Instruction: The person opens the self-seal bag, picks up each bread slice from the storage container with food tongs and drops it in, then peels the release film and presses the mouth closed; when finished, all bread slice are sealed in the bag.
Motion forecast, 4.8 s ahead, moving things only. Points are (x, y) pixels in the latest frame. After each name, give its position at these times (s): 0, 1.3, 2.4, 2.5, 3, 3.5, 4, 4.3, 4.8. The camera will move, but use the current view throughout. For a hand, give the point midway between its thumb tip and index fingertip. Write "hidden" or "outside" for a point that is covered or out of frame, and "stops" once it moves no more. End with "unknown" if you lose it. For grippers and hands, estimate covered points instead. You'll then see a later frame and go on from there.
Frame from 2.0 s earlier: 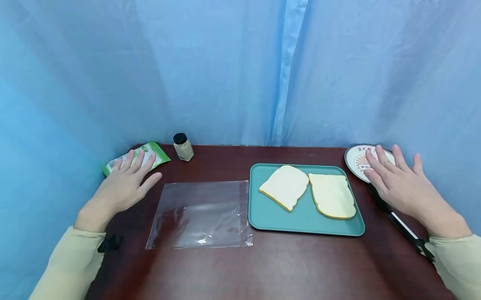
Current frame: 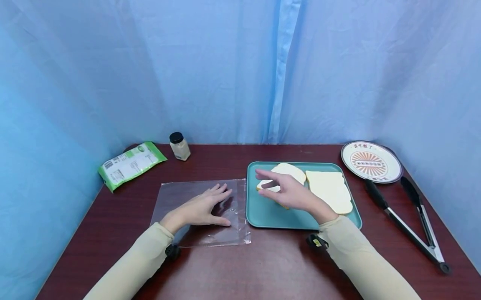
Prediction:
clear plastic self-seal bag: (200, 212) (198, 208) (197, 199) (197, 199) (198, 202) (199, 203) (202, 205) (205, 207) (206, 208)
left hand: (236, 205) (227, 198) (216, 184) (215, 184) (213, 183) (207, 184) (212, 189) (217, 192) (220, 196)
right hand: (260, 181) (243, 192) (235, 202) (233, 201) (229, 207) (235, 209) (238, 196) (236, 192) (230, 193)

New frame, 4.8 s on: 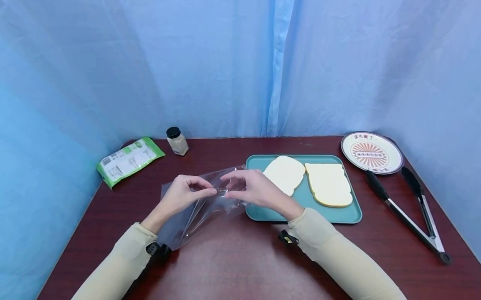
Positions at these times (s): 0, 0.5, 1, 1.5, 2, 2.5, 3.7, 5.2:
clear plastic self-seal bag: (204, 204) (206, 205) (208, 201) (214, 191) (216, 194) (218, 190) (217, 195) (212, 201)
right hand: (228, 188) (226, 186) (230, 178) (242, 168) (242, 170) (242, 173) (239, 183) (241, 185)

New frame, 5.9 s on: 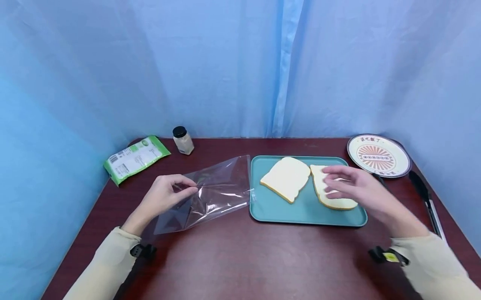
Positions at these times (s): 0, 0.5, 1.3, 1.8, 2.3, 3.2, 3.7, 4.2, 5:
black and steel food tongs: (427, 210) (427, 210) (427, 210) (419, 218) (418, 217) (418, 215) (426, 209) (403, 200) (377, 202)
left hand: (201, 189) (196, 189) stops
right hand: (326, 177) (418, 190) (434, 213) (419, 217) (421, 217) (427, 217) (435, 209) (411, 204) (386, 206)

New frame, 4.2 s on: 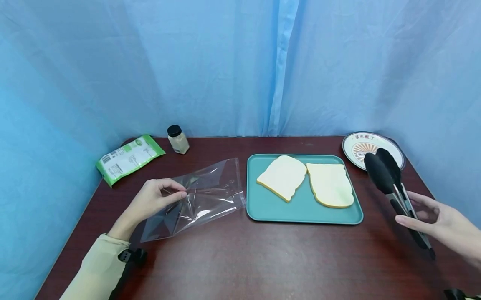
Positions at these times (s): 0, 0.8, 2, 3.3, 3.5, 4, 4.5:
black and steel food tongs: (401, 200) (376, 203) hidden (405, 200) (404, 200) (406, 196) (405, 204)
right hand: (406, 201) (381, 203) unknown

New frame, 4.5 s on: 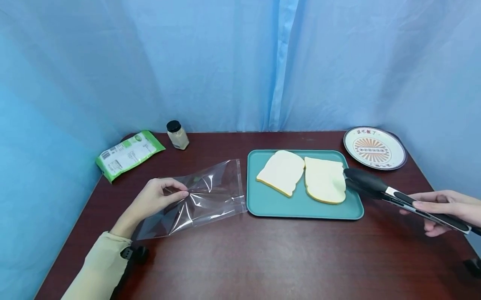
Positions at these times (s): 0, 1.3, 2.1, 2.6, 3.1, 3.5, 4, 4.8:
black and steel food tongs: (406, 200) (374, 179) (379, 179) (371, 177) (373, 182) (369, 187) (367, 187) (370, 184)
right hand: (407, 200) (380, 179) (381, 178) (377, 176) (377, 181) (373, 186) stops

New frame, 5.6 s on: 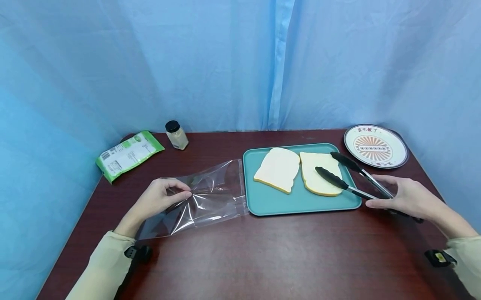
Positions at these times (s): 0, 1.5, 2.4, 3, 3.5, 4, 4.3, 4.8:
black and steel food tongs: (369, 187) (372, 179) (370, 179) (369, 182) (366, 187) (376, 181) (390, 186) (404, 187)
right hand: (372, 188) (375, 181) (374, 179) (370, 182) (364, 187) (373, 181) (387, 187) (406, 194)

